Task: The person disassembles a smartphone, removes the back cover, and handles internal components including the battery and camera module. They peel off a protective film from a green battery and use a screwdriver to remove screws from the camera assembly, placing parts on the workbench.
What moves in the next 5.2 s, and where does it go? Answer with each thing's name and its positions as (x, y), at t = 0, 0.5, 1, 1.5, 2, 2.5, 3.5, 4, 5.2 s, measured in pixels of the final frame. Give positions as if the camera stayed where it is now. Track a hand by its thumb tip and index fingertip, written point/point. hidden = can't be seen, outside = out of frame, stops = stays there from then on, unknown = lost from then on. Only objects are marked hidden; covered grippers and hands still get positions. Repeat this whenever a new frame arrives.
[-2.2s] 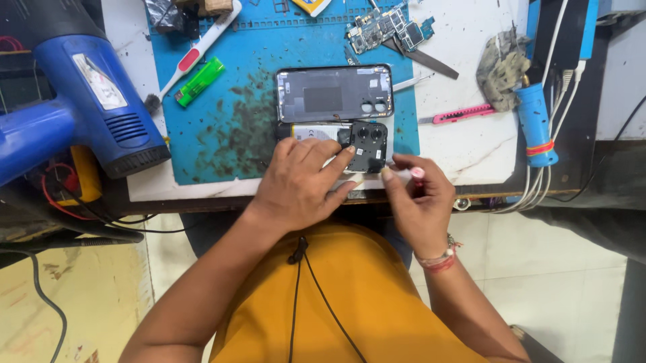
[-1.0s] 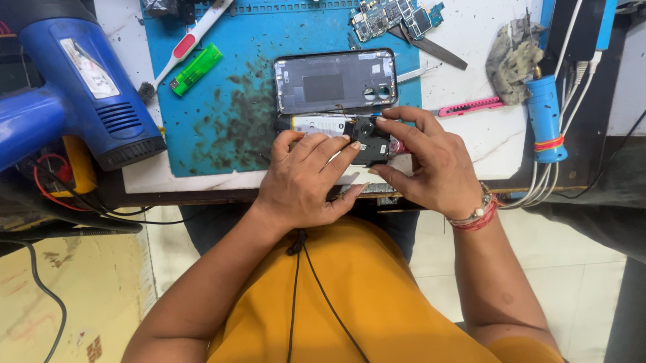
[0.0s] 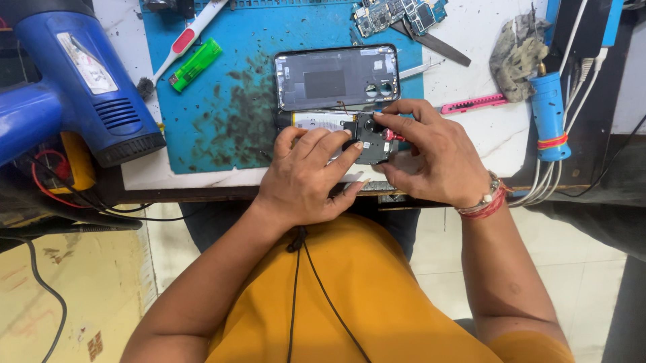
red precision screwdriver: (396, 137) (392, 138) (403, 150) (393, 137) (397, 136) (391, 132) (392, 128) (402, 138) (403, 154)
black camera and motherboard cover plate: (372, 138) (372, 138) (373, 138) (369, 140) (373, 136) (370, 129) (368, 127) (370, 128) (374, 120)
opened smartphone with exposed battery: (332, 136) (332, 136) (332, 136) (332, 139) (334, 137) (331, 131) (330, 130) (331, 131) (333, 122)
left hand: (359, 183)/(357, 146) (360, 181)/(359, 145) (361, 181)/(359, 144) (365, 182)/(364, 144) (349, 163)/(365, 140) (354, 159)/(357, 146) (356, 166)/(356, 140) (356, 164)/(358, 138) (363, 156)/(370, 132)
right hand: (383, 169)/(379, 117) (379, 167)/(379, 120) (387, 156)/(389, 125) (382, 155)/(384, 117) (377, 154)/(383, 116) (372, 153)/(382, 107) (368, 150)/(391, 105) (381, 145)/(395, 107) (387, 148)/(391, 131)

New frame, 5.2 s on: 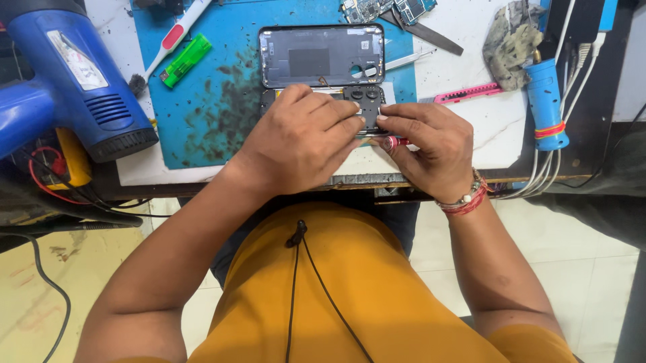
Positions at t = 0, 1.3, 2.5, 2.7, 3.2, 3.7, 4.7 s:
red precision screwdriver: (396, 142) (380, 149) (429, 137) (427, 130) (420, 145) (421, 145) (419, 151)
left hand: (354, 144)/(360, 120) (341, 135)/(351, 117) (336, 146)/(351, 128) (343, 151)/(348, 130) (350, 146)/(343, 137) stops
right hand: (380, 137)/(382, 120) (379, 131)/(374, 115) (405, 125)/(404, 109) (407, 129)/(402, 107) (399, 143)/(392, 124) (398, 147)/(392, 128) (398, 154)/(387, 138)

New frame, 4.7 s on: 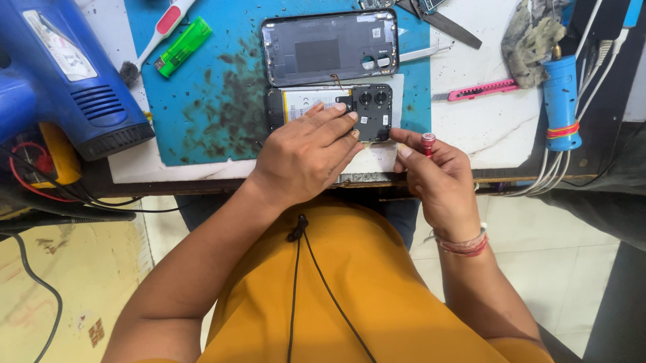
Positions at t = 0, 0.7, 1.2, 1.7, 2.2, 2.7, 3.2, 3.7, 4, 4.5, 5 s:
red precision screwdriver: (428, 147) (430, 165) (421, 179) (416, 173) (414, 136) (415, 121) (437, 103) (484, 92) (490, 102) (399, 174) (369, 178)
black camera and motherboard cover plate: (371, 112) (371, 112) (371, 112) (371, 112) (370, 112) (372, 112) (381, 111) (437, 83) (427, 88) stops
left hand: (359, 143)/(354, 133) (358, 144)/(353, 134) (359, 145)/(353, 133) (359, 143)/(353, 128) (360, 142)/(352, 129) (364, 146)/(351, 129) (365, 152)/(346, 127) (364, 152)/(357, 129) (362, 150)/(358, 128) (360, 151)/(360, 127) (348, 154)/(360, 128)
right hand: (406, 150)/(394, 133) (417, 152)/(398, 138) (432, 158)/(393, 140) (425, 157)/(395, 134) (384, 138)/(390, 107) (391, 125)/(392, 110) (416, 110)/(424, 116) (466, 87)/(468, 101) (468, 90)/(465, 94) (390, 148)/(390, 131) (368, 158)/(366, 139)

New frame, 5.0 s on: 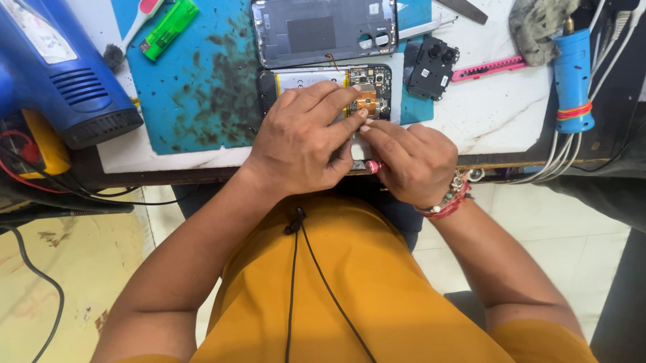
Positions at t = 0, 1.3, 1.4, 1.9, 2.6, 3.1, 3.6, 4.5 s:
red precision screwdriver: (369, 166) (532, 53) (471, 79) (446, 93) (399, 97) (394, 95) (403, 99) (400, 99)
black camera and motherboard cover plate: (432, 69) (432, 69) (430, 68) (403, 89) (372, 96) (368, 94) stops
left hand: (348, 142)/(360, 113) (343, 141)/(355, 116) (344, 142)/(356, 116) (339, 135)/(348, 110) (338, 131)/(341, 110) (337, 132)/(342, 110) (343, 140)/(351, 113) (351, 141)/(357, 116)
right hand: (369, 145)/(367, 125) (473, 66)/(496, 40) (433, 98)/(459, 53) (399, 126)/(413, 70) (373, 131)/(377, 75) (373, 133)/(375, 78) (381, 118)/(382, 80) (371, 122)/(383, 77)

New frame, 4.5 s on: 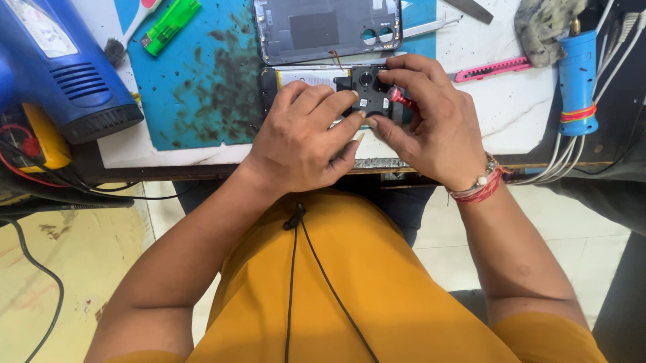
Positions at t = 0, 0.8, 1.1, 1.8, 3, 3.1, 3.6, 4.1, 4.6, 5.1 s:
red precision screwdriver: (403, 99) (382, 129) (371, 116) (421, 99) (420, 94) (422, 90) (420, 92) (427, 112) (410, 113) (412, 105)
black camera and motherboard cover plate: (370, 93) (367, 95) (366, 94) (370, 92) (369, 93) (369, 92) (370, 92) (371, 90) (369, 84) (376, 78)
opened smartphone with exposed battery: (327, 96) (327, 96) (327, 96) (327, 96) (327, 96) (327, 96) (327, 96) (323, 93) (321, 85) (323, 77)
left hand: (353, 141)/(359, 116) (358, 135)/(358, 110) (359, 134)/(356, 111) (360, 139)/(355, 107) (352, 150)/(361, 121) (352, 149)/(361, 120) (351, 149)/(361, 119) (347, 127)/(359, 97) (351, 123)/(361, 92) (358, 106)/(364, 82)
right hand: (373, 122)/(386, 77) (379, 124)/(375, 90) (373, 118)/(358, 72) (372, 119)/(405, 77) (385, 117)/(406, 82) (385, 117)/(406, 82) (379, 123)/(407, 80) (392, 124)/(402, 95) (384, 119)/(391, 93) (395, 101)/(394, 82)

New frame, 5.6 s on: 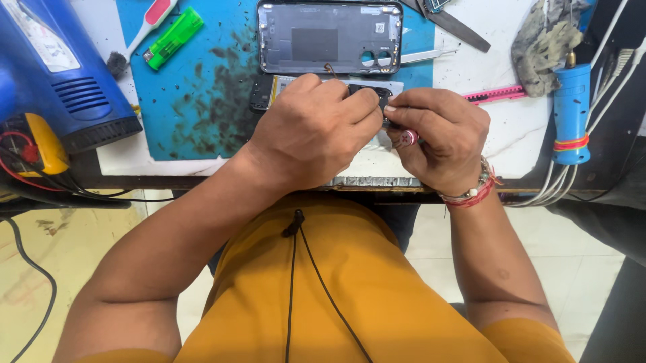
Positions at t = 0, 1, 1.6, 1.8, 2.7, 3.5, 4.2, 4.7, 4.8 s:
red precision screwdriver: (412, 138) (428, 144) (413, 157) (404, 156) (416, 105) (262, 71) (288, 86) (288, 92) (286, 94)
black camera and motherboard cover plate: (373, 103) (381, 109) (371, 115) (370, 119) (368, 119) (368, 119) hidden hidden hidden
left hand: (361, 127)/(363, 121) (355, 124)/(355, 126) (352, 139)/(345, 135) (358, 154)/(349, 136) (354, 166)/(342, 147) (209, 99)/(190, 73) (261, 106)/(249, 95) (262, 107)/(253, 98) (277, 118)/(252, 84)
right hand: (397, 122)/(391, 111) (390, 127)/(406, 112) (385, 140)/(399, 134) (379, 148)/(395, 139) (418, 105)/(466, 61) (264, 70)/(266, 44) (301, 90)/(313, 62) (297, 95)/(313, 66) (297, 98)/(307, 65)

